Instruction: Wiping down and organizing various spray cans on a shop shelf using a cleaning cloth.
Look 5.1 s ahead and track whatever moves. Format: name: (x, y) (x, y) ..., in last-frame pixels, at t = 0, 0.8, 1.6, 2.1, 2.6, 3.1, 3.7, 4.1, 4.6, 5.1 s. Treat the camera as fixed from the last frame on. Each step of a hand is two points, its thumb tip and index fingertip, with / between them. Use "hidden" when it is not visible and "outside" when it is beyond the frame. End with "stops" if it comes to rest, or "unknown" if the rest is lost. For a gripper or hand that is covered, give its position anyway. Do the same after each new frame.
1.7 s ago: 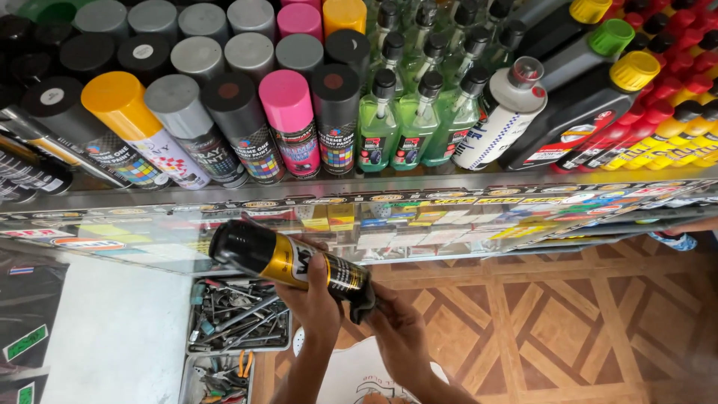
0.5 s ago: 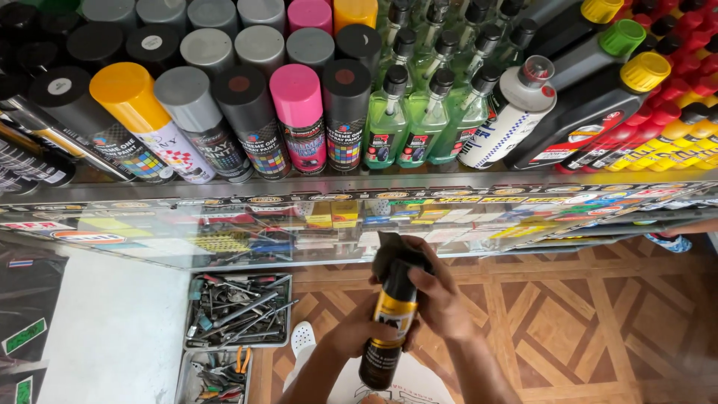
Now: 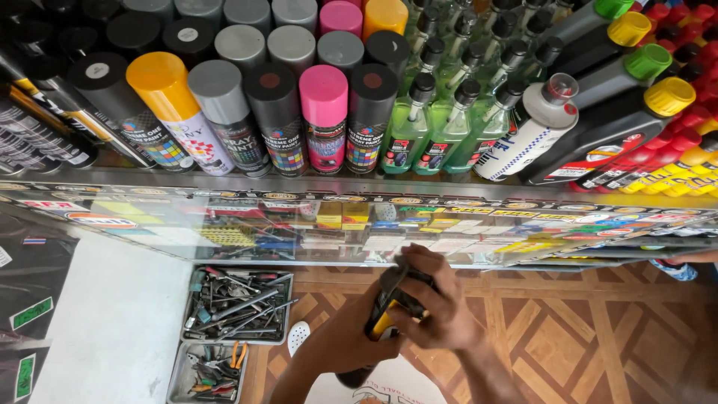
black and gold spray can: (379, 328) (282, 262) (318, 272) (336, 275) (219, 244) (13, 141) (33, 118) (41, 110) (56, 104) (59, 101)
dark grey cleaning cloth: (404, 283) (305, 263) (351, 275) (364, 284) (239, 241) hidden hidden hidden (62, 32) (82, 35)
left hand: (396, 342)/(398, 298) (300, 279)/(298, 242) (319, 311)/(325, 275) (337, 309)/(343, 266) (241, 277)/(229, 229) (85, 165)/(3, 138) (71, 145)/(16, 129) (74, 136)/(22, 121) (87, 135)/(32, 122) (92, 139)/(37, 125)
right hand: (387, 314)/(390, 285) (324, 296)/(308, 283) (301, 292)/(341, 232) (328, 301)/(356, 266) (221, 276)/(217, 214) outside (19, 93)/outside (21, 85)/(14, 51) (20, 8)/outside (42, 43)/(43, 7)

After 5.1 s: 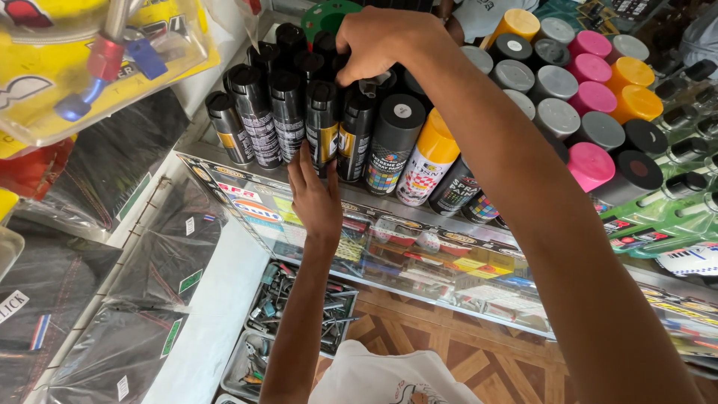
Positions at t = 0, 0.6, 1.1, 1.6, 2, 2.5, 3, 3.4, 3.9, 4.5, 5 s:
black and gold spray can: (322, 126) (323, 131) (328, 153) stops
black and gold spray can: (349, 70) (422, 109) (525, 164) (452, 320) (575, 346) (694, 391) outside outside (703, 400) (651, 362) (653, 383)
dark grey cleaning cloth: (376, 81) (470, 104) (631, 145) (639, 280) (643, 348) outside outside outside outside outside outside
left hand: (331, 162)/(304, 144) (336, 166)/(307, 149) (451, 256)/(489, 165) (453, 356)/(464, 322) (561, 356)/(544, 329) (680, 402)/(667, 375) outside outside outside/(673, 389) (653, 379)/(634, 335) (638, 394)/(631, 354)

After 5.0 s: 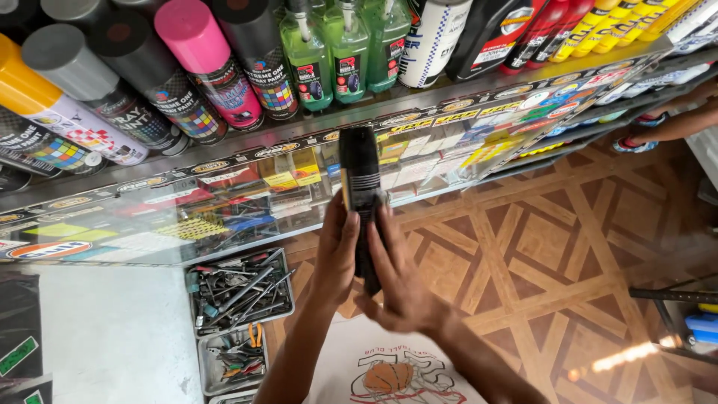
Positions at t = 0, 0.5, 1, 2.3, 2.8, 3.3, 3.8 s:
black and gold spray can: (362, 202) (358, 219) (351, 220) (356, 246) (306, 234) (308, 249) (314, 230)
dark grey cleaning cloth: (371, 269) (378, 293) (371, 297) (371, 259) (380, 272) (386, 253) (402, 223)
left hand: (355, 218)/(358, 186) (358, 225)/(354, 196) (353, 224)/(349, 194) (351, 251)/(350, 215) (331, 226)/(318, 214) (313, 235)/(313, 225) (338, 234)/(323, 212)
right hand: (356, 289)/(370, 228) (365, 329)/(373, 247) (367, 337)/(369, 258) (363, 296)/(365, 223) (375, 279)/(369, 275) (374, 278)/(379, 280) (410, 230)/(406, 218)

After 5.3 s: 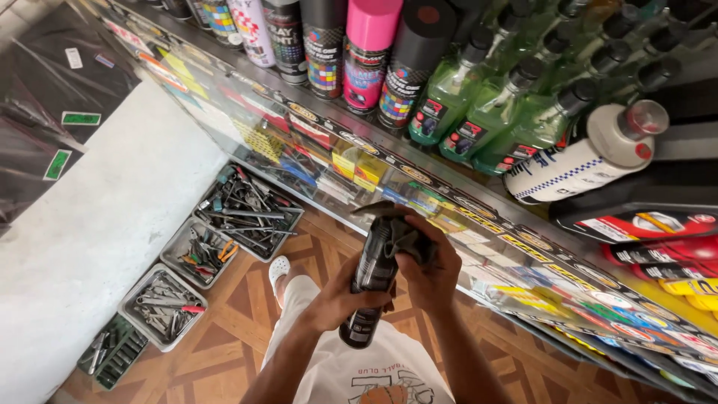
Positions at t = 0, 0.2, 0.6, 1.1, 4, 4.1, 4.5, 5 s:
black and gold spray can: (371, 281) (361, 260) (277, 201) (163, 123) outside outside outside outside
dark grey cleaning cloth: (406, 233) (390, 239) (313, 198) (168, 55) hidden outside outside outside
left hand: (382, 299)/(392, 261) (364, 277)/(376, 250) (283, 216)/(279, 173) (182, 135)/(208, 102) outside outside outside outside
right hand: (397, 258)/(408, 219) (384, 258)/(385, 224) (320, 218)/(313, 185) (156, 82)/(182, 33) unknown

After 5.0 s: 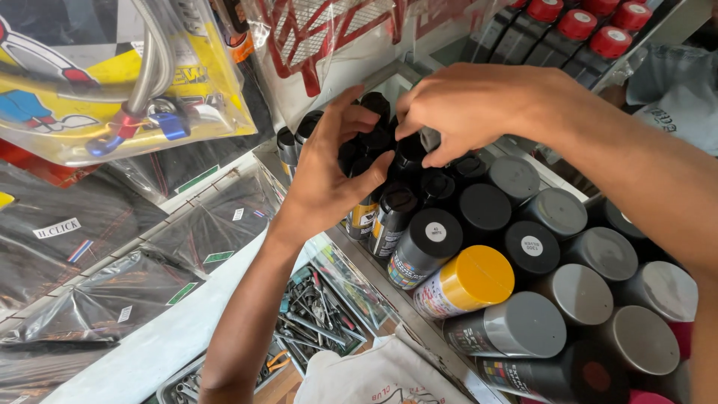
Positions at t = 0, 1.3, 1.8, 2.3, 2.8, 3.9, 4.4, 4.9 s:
black and gold spray can: hidden (438, 145) (500, 89) (534, 354) outside outside outside outside
dark grey cleaning cloth: (430, 137) hidden hidden hidden outside outside outside outside
left hand: (385, 164)/(363, 92) (346, 354)/(322, 334) (346, 298)/(317, 273) (399, 401)/(446, 312) outside outside outside outside
right hand: (442, 158)/(413, 139) (446, 167)/(460, 146) (548, 103)/(527, 54) unknown

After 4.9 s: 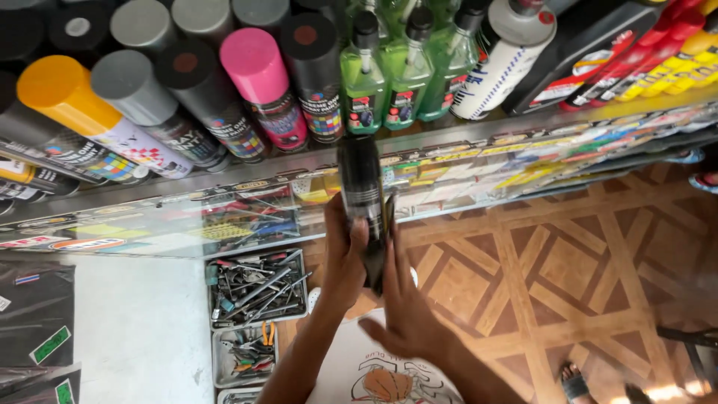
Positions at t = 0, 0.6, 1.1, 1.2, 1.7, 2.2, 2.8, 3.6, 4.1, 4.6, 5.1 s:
black and gold spray can: (363, 208) (364, 217) (371, 218) (385, 226) (348, 238) (338, 220) (359, 235) (359, 225) (368, 219) (366, 221) (319, 223)
dark grey cleaning cloth: (383, 249) (378, 266) (384, 266) (393, 242) (365, 239) (354, 271) (380, 249) (378, 223) (384, 213) (389, 211) (371, 286)
left hand: (364, 220)/(364, 193) (364, 230)/(362, 204) (373, 238)/(371, 209) (381, 241)/(379, 210) (348, 240)/(346, 213) (336, 226)/(334, 210) (359, 239)/(361, 221) (368, 238)/(355, 208) (373, 226)/(360, 201) (375, 248)/(369, 210) (357, 228)/(321, 209)
right hand: (363, 309)/(382, 239) (361, 318)/(374, 257) (369, 324)/(388, 255) (374, 294)/(403, 221) (354, 327)/(366, 236) (354, 337)/(360, 250) (364, 306)/(368, 238) (359, 298)/(371, 224) (356, 289)/(377, 212) (371, 285)/(377, 214) (382, 286)/(360, 273)

